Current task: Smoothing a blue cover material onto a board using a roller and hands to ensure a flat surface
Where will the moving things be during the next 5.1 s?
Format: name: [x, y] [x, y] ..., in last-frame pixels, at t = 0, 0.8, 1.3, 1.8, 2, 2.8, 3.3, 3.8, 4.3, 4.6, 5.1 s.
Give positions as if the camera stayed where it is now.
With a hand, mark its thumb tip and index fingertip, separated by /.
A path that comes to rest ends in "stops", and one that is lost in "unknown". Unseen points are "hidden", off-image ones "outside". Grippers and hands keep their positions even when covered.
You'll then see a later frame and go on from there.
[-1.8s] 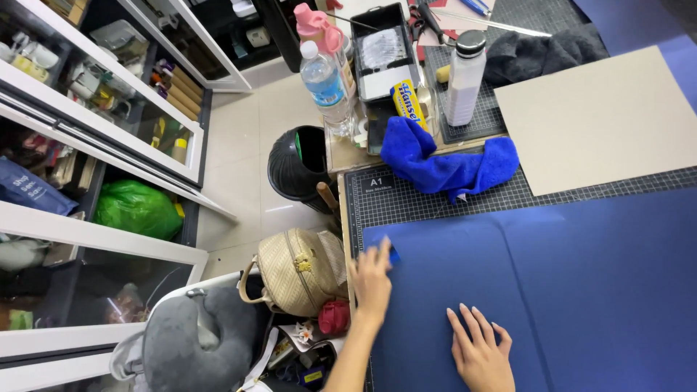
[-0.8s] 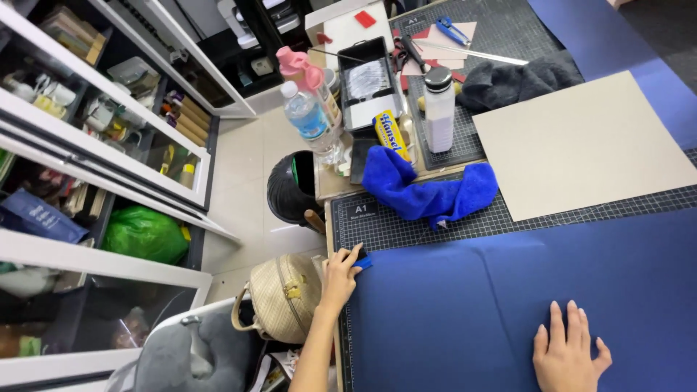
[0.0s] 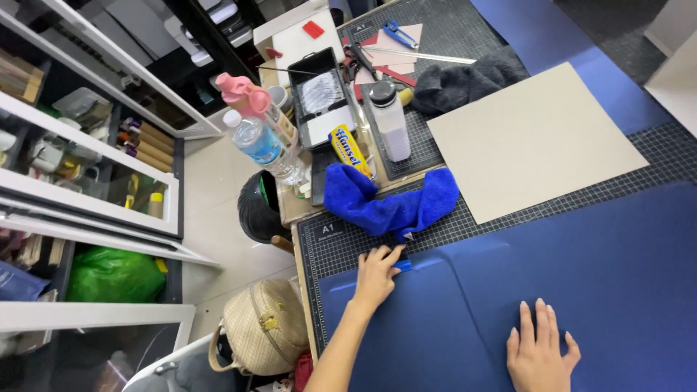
small blue plastic scraper: [401, 266] [474, 245] [489, 241] [409, 261] [380, 270] outside outside outside [494, 354] [475, 312] [458, 265]
left hand: [394, 271]/[403, 247] [466, 252]/[477, 225] [479, 244]/[494, 222] [399, 262]/[417, 247] [371, 270]/[388, 255] outside outside/[408, 377] outside/[408, 379] outside/[405, 375] outside/[405, 371] outside/[404, 369]
right hand: [518, 330]/[525, 304] [515, 330]/[526, 302] [515, 330]/[526, 302] [514, 334]/[523, 304] [513, 334]/[524, 305] outside outside outside [488, 359]/[508, 335] [470, 316]/[488, 294] [453, 270]/[471, 250]

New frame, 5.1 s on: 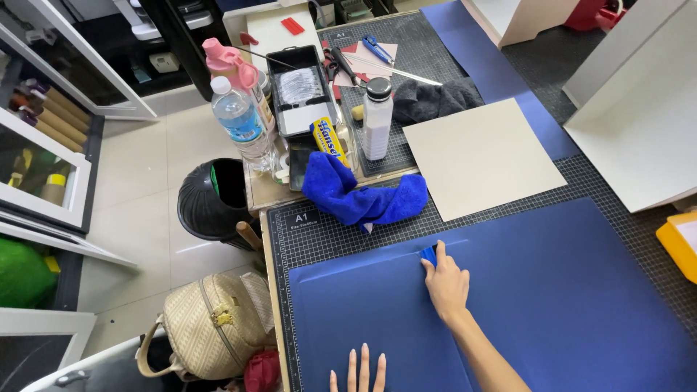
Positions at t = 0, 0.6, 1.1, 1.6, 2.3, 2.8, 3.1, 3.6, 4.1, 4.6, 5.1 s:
small blue plastic scraper: [429, 256] [454, 300] [422, 240] [417, 237] [437, 269] outside outside outside [440, 315] [469, 369] outside
left hand: [389, 381]/[382, 352] [395, 390]/[385, 350] [394, 377]/[383, 351] [392, 374]/[384, 349] [395, 390]/[384, 354] outside/[385, 359] outside/[387, 358] outside/[389, 359] [394, 390]/[386, 356] stops
right hand: [425, 260]/[441, 243] [453, 303]/[449, 277] [423, 249]/[420, 230] [421, 248]/[418, 230] [438, 276]/[433, 259] outside outside outside [438, 334]/[441, 318] [410, 255]/[409, 250] outside

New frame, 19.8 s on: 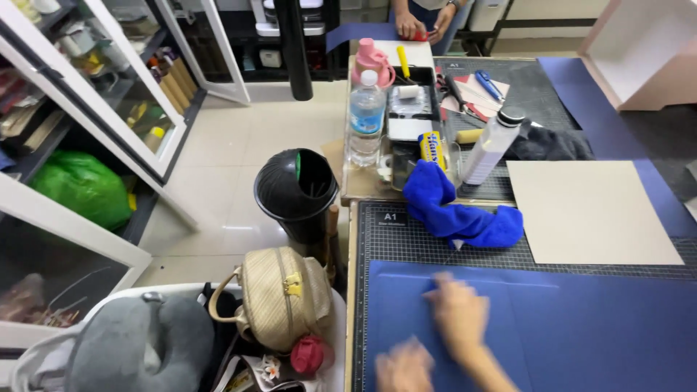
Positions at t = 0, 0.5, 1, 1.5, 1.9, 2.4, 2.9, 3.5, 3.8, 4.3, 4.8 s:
small blue plastic scraper: hidden [370, 270] [370, 257] [417, 263] [456, 269] [507, 276] [510, 273] [387, 270] [464, 320] [463, 350] [462, 384]
right hand: [430, 294]/[439, 278] [371, 272]/[384, 259] [371, 261]/[384, 248] [402, 272]/[417, 259] [458, 271]/[475, 268] [496, 273]/[514, 269] [500, 272]/[521, 265] [389, 275]/[401, 265] [470, 330]/[472, 308] [454, 361]/[445, 341] [463, 381]/[463, 362]

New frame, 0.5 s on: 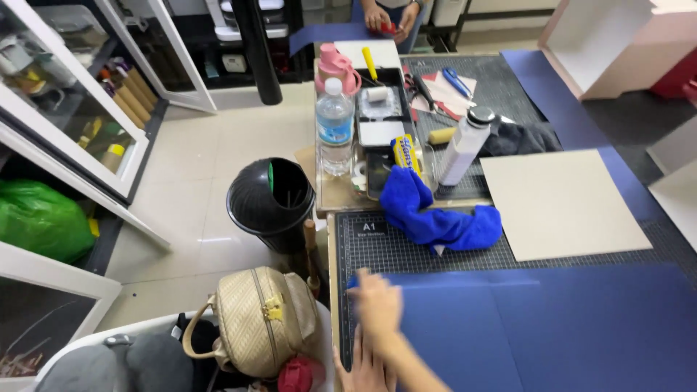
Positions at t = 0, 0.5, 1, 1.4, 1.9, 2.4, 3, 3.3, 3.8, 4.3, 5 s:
small blue plastic scraper: [354, 285] [353, 271] [402, 273] [441, 274] [491, 276] [494, 273] [372, 283] [453, 326] [455, 358] outside [419, 351]
left hand: [396, 367]/[382, 332] [397, 363]/[380, 328] [397, 357]/[376, 322] [396, 357]/[376, 321] [396, 355]/[376, 320] [393, 356]/[375, 322] [393, 357]/[374, 323] [391, 353]/[374, 322] [371, 357]/[369, 328] [365, 359]/[369, 330] [373, 353]/[375, 339]
right hand: [356, 287]/[367, 272] [355, 276]/[367, 260] [387, 283]/[401, 269] [444, 276]/[460, 272] [480, 274]/[498, 269] [484, 273]/[504, 263] [374, 288]/[386, 277] [460, 335]/[460, 313] [447, 370]/[436, 351] [458, 390]/[455, 371] [424, 367]/[418, 352]

